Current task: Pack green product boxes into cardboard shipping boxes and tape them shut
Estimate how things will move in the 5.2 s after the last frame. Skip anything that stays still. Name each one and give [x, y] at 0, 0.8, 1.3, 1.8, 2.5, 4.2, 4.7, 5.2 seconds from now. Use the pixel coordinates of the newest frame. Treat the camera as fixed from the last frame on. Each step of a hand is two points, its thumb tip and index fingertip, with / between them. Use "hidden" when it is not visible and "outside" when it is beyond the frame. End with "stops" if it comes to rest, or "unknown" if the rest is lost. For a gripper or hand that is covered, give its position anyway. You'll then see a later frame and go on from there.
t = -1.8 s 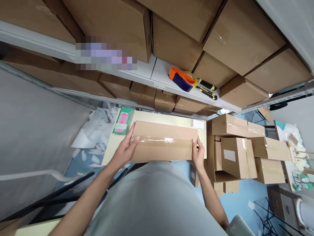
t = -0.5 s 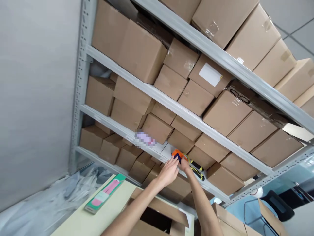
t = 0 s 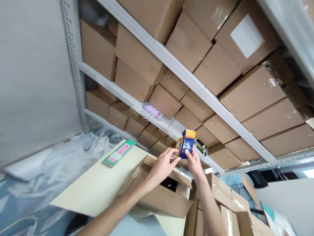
orange and blue tape dispenser: [187, 144] [172, 173] [169, 185] [171, 186] [173, 190] [170, 193] [177, 165] [173, 172]
left hand: [178, 157]/[179, 154] [152, 183]/[157, 177] [142, 188]/[155, 173] [140, 194]/[162, 183] [142, 204]/[163, 185] unknown
right hand: [186, 148]/[183, 145] [162, 185]/[161, 183] [173, 190]/[169, 193] [177, 191]/[173, 201] [177, 194]/[176, 207] [165, 203]/[179, 202] [176, 165]/[184, 173] [170, 170]/[177, 179]

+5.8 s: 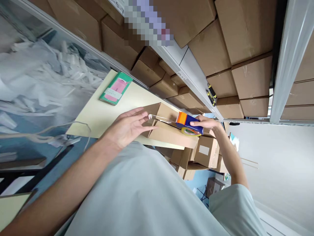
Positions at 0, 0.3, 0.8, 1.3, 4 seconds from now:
long brown cardboard shipping box: [166, 126] [166, 126] [166, 126] [165, 125] [181, 131]
orange and blue tape dispenser: [189, 124] [186, 129] [184, 128] [184, 128] [209, 140]
left hand: [148, 116]/[143, 110] [145, 117]/[132, 99] [147, 115]/[140, 106] [155, 119]/[149, 108] [177, 132]/[176, 109]
right hand: [190, 124]/[193, 129] [185, 133]/[189, 135] [184, 134]/[189, 135] [183, 134]/[190, 135] [204, 142]/[206, 142]

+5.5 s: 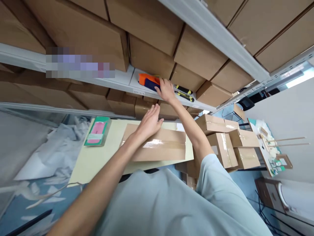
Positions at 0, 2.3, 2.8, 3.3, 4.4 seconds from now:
long brown cardboard shipping box: [156, 143] [156, 143] [153, 144] [155, 144] [147, 143]
left hand: [161, 119]/[159, 106] [148, 139]/[131, 123] [133, 136]/[126, 127] [125, 129]/[135, 132] [115, 136]/[119, 140]
right hand: [157, 87]/[162, 79] [176, 140]/[189, 133] [179, 140]/[189, 136] [190, 136]/[183, 133] [174, 138]/[172, 140]

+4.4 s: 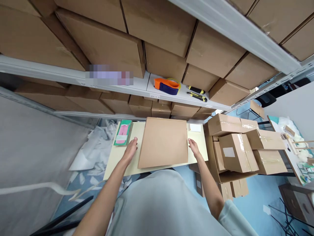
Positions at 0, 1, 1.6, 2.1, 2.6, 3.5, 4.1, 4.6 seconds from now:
long brown cardboard shipping box: [164, 142] [160, 135] [161, 133] [156, 145] outside hidden hidden hidden
left hand: [136, 137]/[140, 140] [126, 144]/[131, 144] [126, 138]/[125, 137] [105, 185]/[103, 180] outside unknown
right hand: [188, 137]/[186, 140] [194, 139]/[188, 139] [192, 136]/[191, 140] [196, 134]/[195, 134] [141, 162]/[142, 160] outside unknown

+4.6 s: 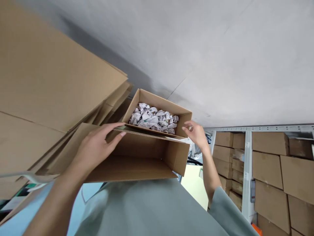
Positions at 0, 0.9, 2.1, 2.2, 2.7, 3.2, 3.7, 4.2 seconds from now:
long brown cardboard shipping box: [140, 156] [131, 163] [139, 158] [141, 157] [139, 157] [137, 157] [136, 158] [130, 160]
crumpled white paper wad: hidden [165, 113] [153, 151] stops
crumpled white paper wad: hidden hidden hidden hidden hidden hidden [182, 135] [141, 153]
left hand: [124, 133]/[124, 125] [118, 135]/[121, 121] [126, 133]/[124, 118] [126, 132]/[123, 118] [124, 131]/[121, 117] [121, 132]/[120, 119] stops
right hand: [182, 128]/[182, 125] [158, 117]/[158, 117] [177, 150]/[175, 147] [181, 140]/[179, 137] [173, 129]/[173, 123] [172, 128]/[173, 124] [180, 145]/[177, 136] [145, 168]/[143, 156]

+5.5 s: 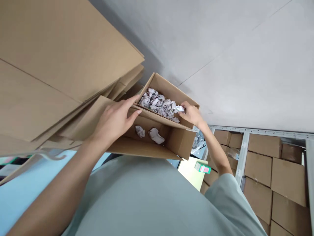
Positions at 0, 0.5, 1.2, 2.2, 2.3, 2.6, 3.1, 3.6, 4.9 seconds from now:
long brown cardboard shipping box: [150, 138] [149, 133] [149, 133] [190, 197] [192, 205] [193, 207] [194, 219] stops
green and pink product box: [203, 168] [203, 168] [203, 168] [203, 168] [203, 168] [203, 168] [203, 168] [203, 169] [222, 219]
crumpled white paper wad: [180, 109] [141, 126] [191, 193] stops
left hand: [140, 109]/[139, 95] [132, 108]/[134, 89] [94, 127]/[88, 108] [208, 203]/[207, 186] [211, 209]/[211, 194] [214, 208]/[213, 195] [218, 189]/[215, 181] [205, 175]/[207, 166] [234, 228]/[238, 224]
right hand: [180, 113]/[180, 107] [144, 139]/[148, 132] [188, 155]/[187, 161] outside outside outside outside [230, 196]/[228, 195] outside

